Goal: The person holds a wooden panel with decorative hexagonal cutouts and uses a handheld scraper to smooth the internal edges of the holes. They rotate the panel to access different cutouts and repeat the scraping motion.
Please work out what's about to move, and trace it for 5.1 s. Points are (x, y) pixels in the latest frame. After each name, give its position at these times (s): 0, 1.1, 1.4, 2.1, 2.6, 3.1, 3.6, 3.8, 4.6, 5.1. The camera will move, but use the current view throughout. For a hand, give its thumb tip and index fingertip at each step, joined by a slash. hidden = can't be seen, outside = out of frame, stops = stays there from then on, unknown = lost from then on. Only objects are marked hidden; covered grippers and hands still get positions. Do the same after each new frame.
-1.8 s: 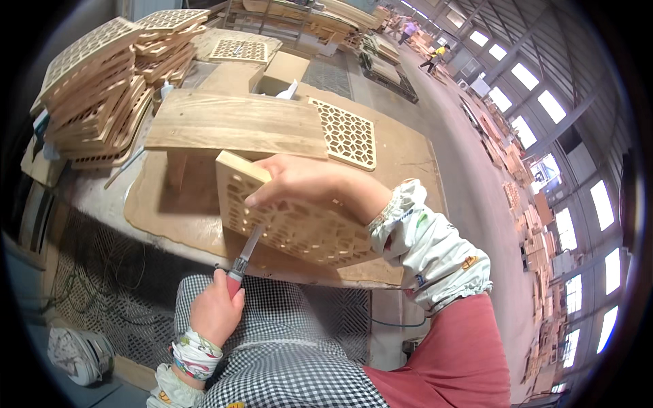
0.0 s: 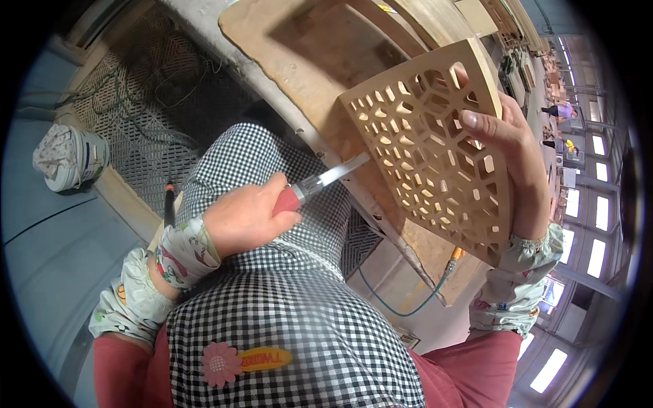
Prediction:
wooden panel with hexagonal cutouts: (434, 151) (429, 151) (430, 153) (434, 155) (431, 152) (431, 151) (433, 149) (435, 149) (446, 151) (453, 158)
red-handled scraper tool: (292, 197) (326, 170) (323, 173) (341, 155) (342, 161) (348, 162) (354, 156) (349, 155) (342, 163) (343, 165)
left hand: (292, 215)/(275, 196) (311, 189)/(298, 165) (308, 191)/(296, 169) (326, 170)/(314, 145) (344, 182)/(327, 165) (359, 179)/(343, 183) (368, 175)/(350, 160) (359, 173)/(341, 151) (352, 169)/(345, 184) (355, 186)/(336, 175)
right hand: (462, 111)/(448, 91) (460, 112)/(449, 86) (456, 113)/(445, 90) (451, 123)/(436, 89) (449, 125)/(441, 94) (450, 130)/(439, 96) (458, 132)/(440, 91) (460, 134)/(443, 93) (451, 130)/(439, 98) (445, 126)/(438, 88)

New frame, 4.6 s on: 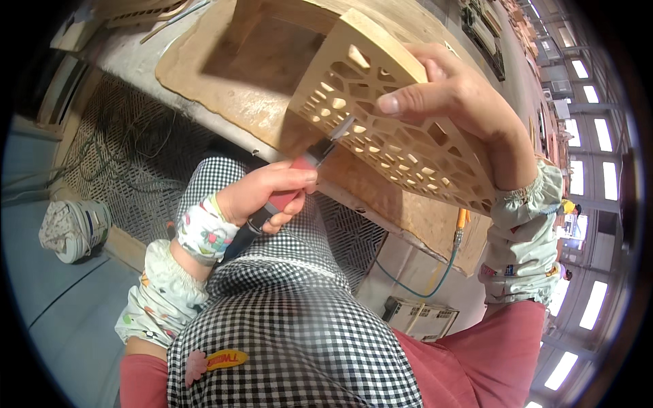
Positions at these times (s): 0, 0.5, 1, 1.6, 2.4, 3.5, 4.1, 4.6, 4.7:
wooden panel with hexagonal cutouts: (386, 128) (399, 132) (377, 119) (353, 101) (381, 117) (323, 121) (347, 124) (353, 128) (355, 128)
red-handled scraper tool: (300, 170) (302, 172) (271, 167) (262, 158) (254, 219) (279, 165) (247, 175) (264, 147) (263, 142)
left hand: (310, 174)/(310, 190) (317, 189)/(300, 183) (289, 180)/(277, 172) (265, 155)/(266, 174) (264, 228)/(251, 207) (281, 173)/(277, 159) (254, 189)/(228, 181) (269, 161)/(239, 147) (268, 156)/(238, 142)
right hand: (375, 105)/(366, 74) (369, 102)/(365, 64) (326, 93)/(318, 68) (318, 82)/(313, 58) (368, 76)/(359, 54) (329, 121)/(326, 71) (347, 82)/(344, 49) (345, 81)/(334, 55) (344, 82)/(333, 53)

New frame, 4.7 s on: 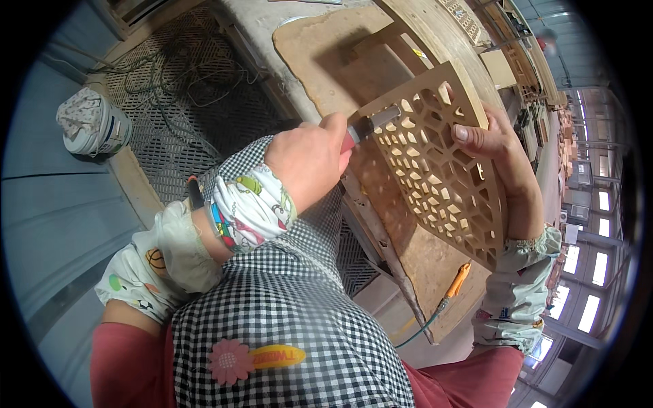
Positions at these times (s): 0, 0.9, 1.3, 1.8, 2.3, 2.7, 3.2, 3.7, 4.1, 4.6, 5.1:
red-handled scraper tool: (348, 140) (344, 141) (333, 149) (322, 171) (327, 172) (313, 166) (333, 142) (327, 144) (287, 182) (325, 154) (355, 140)
left hand: (345, 153)/(327, 129) (342, 154)/(326, 137) (346, 158)/(340, 162) (333, 162)/(329, 188) (339, 164)/(330, 185) (320, 176)/(309, 171) (335, 159)/(310, 140) (327, 158)/(308, 149) (291, 195)/(274, 179) (325, 172)/(306, 145) (350, 157)/(331, 136)
right hand: (455, 128)/(440, 103) (449, 139)/(436, 107) (455, 148)/(444, 115) (452, 144)/(441, 118) (453, 142)/(444, 119) (456, 125)/(445, 105) (437, 130)/(430, 107) (449, 132)/(440, 103) (461, 131)/(458, 118) (455, 157)/(472, 180) (456, 161)/(475, 183)

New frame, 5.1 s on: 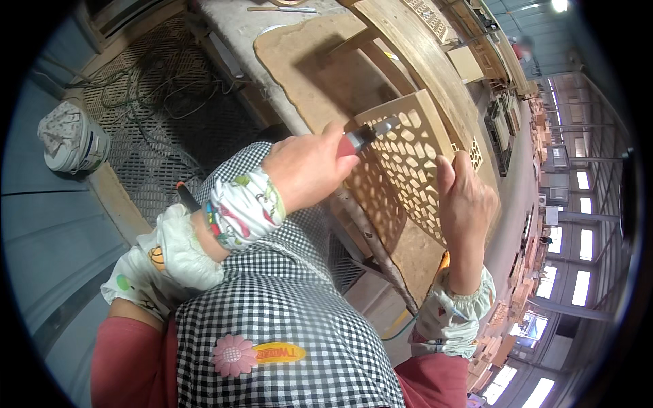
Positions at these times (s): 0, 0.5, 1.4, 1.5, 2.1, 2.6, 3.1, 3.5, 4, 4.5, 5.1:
wooden panel with hexagonal cutouts: (411, 161) (410, 161) (415, 163) (413, 162) (418, 165) (422, 160) (440, 160) (437, 168) (427, 208) (407, 177) (446, 168)
red-handled scraper tool: (347, 146) (328, 161) (326, 161) (333, 157) (285, 180) (306, 163) (315, 145) (307, 134) (300, 163) (301, 157) (311, 153)
left hand: (343, 161)/(324, 143) (332, 178)/(308, 156) (329, 179)/(306, 159) (333, 175)/(311, 152) (290, 192)/(270, 173) (308, 173)/(293, 159) (320, 155)/(305, 143) (315, 141)/(303, 145) (305, 173)/(295, 161) (306, 168)/(301, 149) (322, 161)/(312, 153)
right hand: (437, 159)/(455, 177) (436, 155)/(453, 172) (444, 151)/(460, 169) (440, 153)/(458, 171) (458, 144)/(464, 160) (454, 157)/(442, 148) (449, 142)/(429, 140) (443, 143)/(418, 130) (432, 180)/(418, 169) (413, 118)/(398, 107) (458, 154)/(443, 123)

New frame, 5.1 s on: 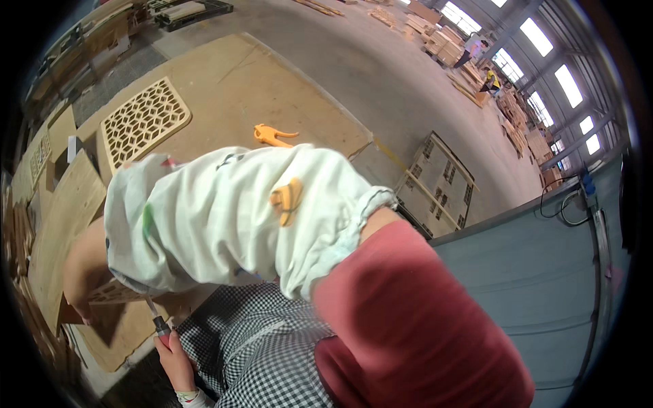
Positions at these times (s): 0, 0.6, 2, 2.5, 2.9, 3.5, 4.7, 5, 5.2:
wooden panel with hexagonal cutouts: (112, 294) (86, 331) (109, 365) (107, 359) (106, 339) (109, 346) (104, 355) stops
red-handled scraper tool: (165, 338) (159, 332) (160, 332) (156, 342) (148, 333) (157, 340) (166, 348) (168, 345) (174, 349)
left hand: (169, 329)/(166, 331) (155, 327)/(168, 324) (166, 335)/(168, 339) (165, 345)/(159, 353) (156, 335)/(150, 341) (159, 336)/(169, 340) (154, 334)/(178, 357) (157, 332)/(178, 347) (159, 335)/(178, 345)
right hand: (94, 339)/(83, 331) (69, 325)/(73, 321) (74, 377)/(75, 334) (68, 365)/(71, 338) (63, 344)/(70, 327) (71, 355)/(70, 322) (73, 362)/(76, 328) stops

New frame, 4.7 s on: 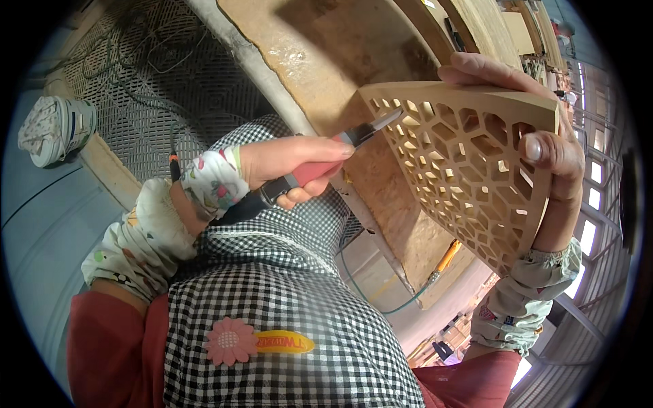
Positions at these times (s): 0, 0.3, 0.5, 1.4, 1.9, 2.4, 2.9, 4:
wooden panel with hexagonal cutouts: (469, 168) (468, 168) (467, 165) (422, 157) (439, 169) (450, 164) (451, 155) (450, 161)
red-handled scraper tool: (324, 160) (324, 158) (317, 166) (310, 159) (287, 172) (299, 128) (307, 110) (303, 123)
left hand: (344, 141)/(317, 183) (345, 146)/(328, 180) (340, 148)/(326, 178) (319, 176)/(299, 165) (288, 184)/(266, 166) (293, 140)/(277, 126) (302, 120)/(284, 110) (297, 133)/(281, 123)
right hand: (547, 144)/(470, 68) (546, 143)/(473, 69) (547, 139)/(471, 64) (481, 139)/(397, 35) (512, 123)/(425, 28) (519, 74)/(446, 27) (471, 39)/(430, 15) (470, 55)/(424, 24)

